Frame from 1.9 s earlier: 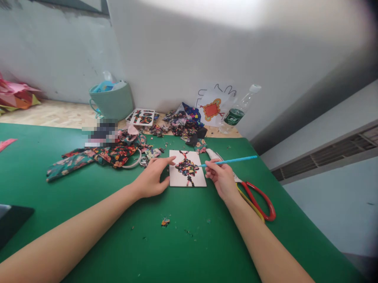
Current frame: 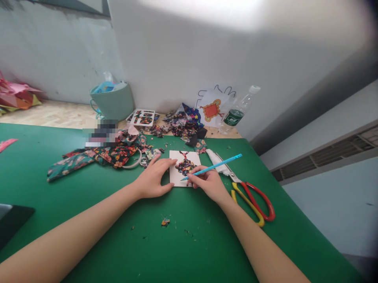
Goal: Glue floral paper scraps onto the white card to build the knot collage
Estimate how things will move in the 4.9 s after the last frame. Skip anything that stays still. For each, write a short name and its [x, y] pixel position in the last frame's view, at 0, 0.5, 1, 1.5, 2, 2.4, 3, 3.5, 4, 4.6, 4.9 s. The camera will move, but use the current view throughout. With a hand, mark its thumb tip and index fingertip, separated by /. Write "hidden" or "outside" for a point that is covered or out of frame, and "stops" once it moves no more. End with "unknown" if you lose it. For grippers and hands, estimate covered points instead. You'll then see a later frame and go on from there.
blue pencil: [211, 167] [214, 168] [213, 169] [211, 169] [211, 169] [211, 169] [212, 168] [214, 166] [215, 165] [216, 165] [223, 163]
right hand: [189, 175]/[191, 175] [190, 172]/[192, 172] [190, 173]/[191, 173] [188, 176]/[190, 176] [188, 177]/[190, 178] [188, 177]/[190, 178] [190, 175]/[193, 177] [192, 174]/[196, 176] [193, 173]/[198, 176] [194, 173]/[198, 175] [199, 167]/[201, 170]

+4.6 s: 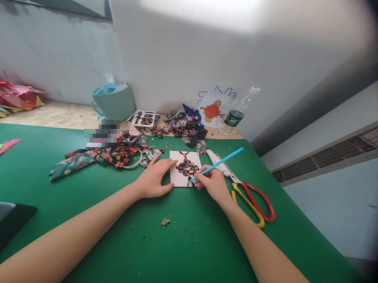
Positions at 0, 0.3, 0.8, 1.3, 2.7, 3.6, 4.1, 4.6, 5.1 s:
blue pencil: [216, 165] [223, 163] [221, 163] [216, 163] [217, 164] [218, 163] [219, 163] [220, 163] [236, 164]
right hand: [194, 173]/[198, 175] [199, 168]/[201, 170] [197, 169]/[201, 169] [195, 172]/[199, 173] [192, 172]/[197, 174] [194, 171]/[199, 174] [197, 171]/[201, 174] [199, 172]/[202, 174] [206, 163]/[206, 164]

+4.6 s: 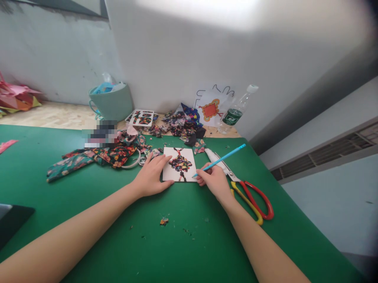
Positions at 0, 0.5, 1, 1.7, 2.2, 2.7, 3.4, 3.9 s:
white card with floral knot collage: [180, 164] [180, 164] [180, 164] [175, 169] [176, 171] [177, 175] [183, 179] [183, 177]
blue pencil: [219, 161] [236, 162] [231, 189] [235, 190] [238, 184] [237, 176] [208, 168] [209, 169]
right hand: [197, 170]/[201, 172] [204, 162]/[204, 163] [204, 159]/[204, 155] [203, 161]/[204, 155] [214, 162]/[221, 145] [215, 158]/[215, 149] [205, 166]/[197, 163] [218, 159]/[215, 154]

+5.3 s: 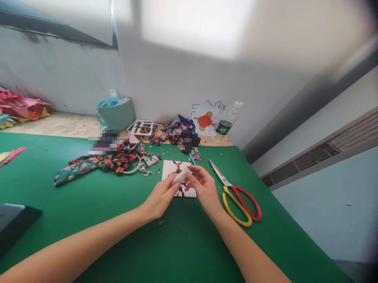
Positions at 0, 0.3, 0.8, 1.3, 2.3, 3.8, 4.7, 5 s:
white card with floral knot collage: [178, 178] [178, 178] [178, 178] [178, 178] [179, 180] [170, 197] [169, 193] [169, 193]
white tissue-wrapped glue tube: [182, 176] [183, 176] [182, 178] [179, 184] [212, 166] [190, 165] [192, 167] [192, 167]
left hand: [182, 182]/[186, 182] [180, 179]/[183, 184] [181, 182]/[184, 183] [177, 187]/[177, 190] [182, 196]/[184, 178] [185, 213]/[186, 189] [181, 203]/[178, 180] [181, 202]/[178, 180]
right hand: [188, 175]/[188, 169] [187, 177]/[188, 175] [185, 179]/[187, 179] [185, 188]/[176, 182] [199, 167]/[201, 165] [181, 173]/[186, 175] [183, 176]/[185, 176] [183, 176]/[186, 177]

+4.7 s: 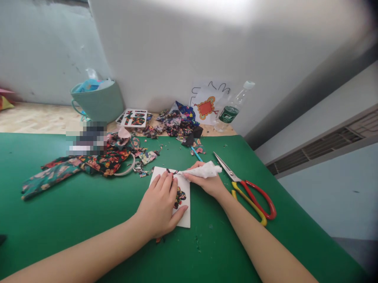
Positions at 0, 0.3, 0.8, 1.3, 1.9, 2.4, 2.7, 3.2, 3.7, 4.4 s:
white tissue-wrapped glue tube: [203, 171] [203, 170] [204, 172] [206, 173] [209, 174] [212, 174] [215, 175] [217, 174] [223, 170] [205, 176]
right hand: [186, 175]/[189, 174] [186, 174]/[189, 175] [187, 176]/[188, 175] [188, 176]/[190, 176] [191, 176]/[192, 177] [194, 177]/[195, 176] [196, 177]/[197, 176] [198, 178]/[201, 177] [202, 172]/[206, 172] [190, 174]/[191, 173]

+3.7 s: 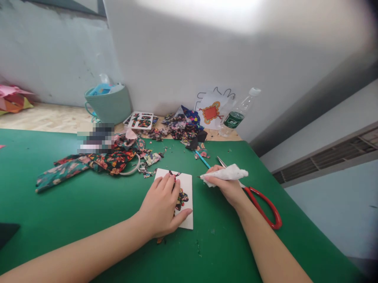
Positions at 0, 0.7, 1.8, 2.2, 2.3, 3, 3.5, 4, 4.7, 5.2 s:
white tissue-wrapped glue tube: [227, 175] [208, 180] [206, 179] [207, 179] [208, 179] [210, 180] [213, 180] [216, 181] [220, 181] [221, 180]
right hand: [205, 176]/[210, 176] [193, 177]/[194, 176] [192, 178]/[193, 178] [193, 178]/[192, 178] [193, 179]/[193, 178] [195, 179]/[196, 180] [197, 180]/[199, 181] [198, 180]/[201, 182] [201, 181]/[204, 183] [202, 181]/[206, 182]

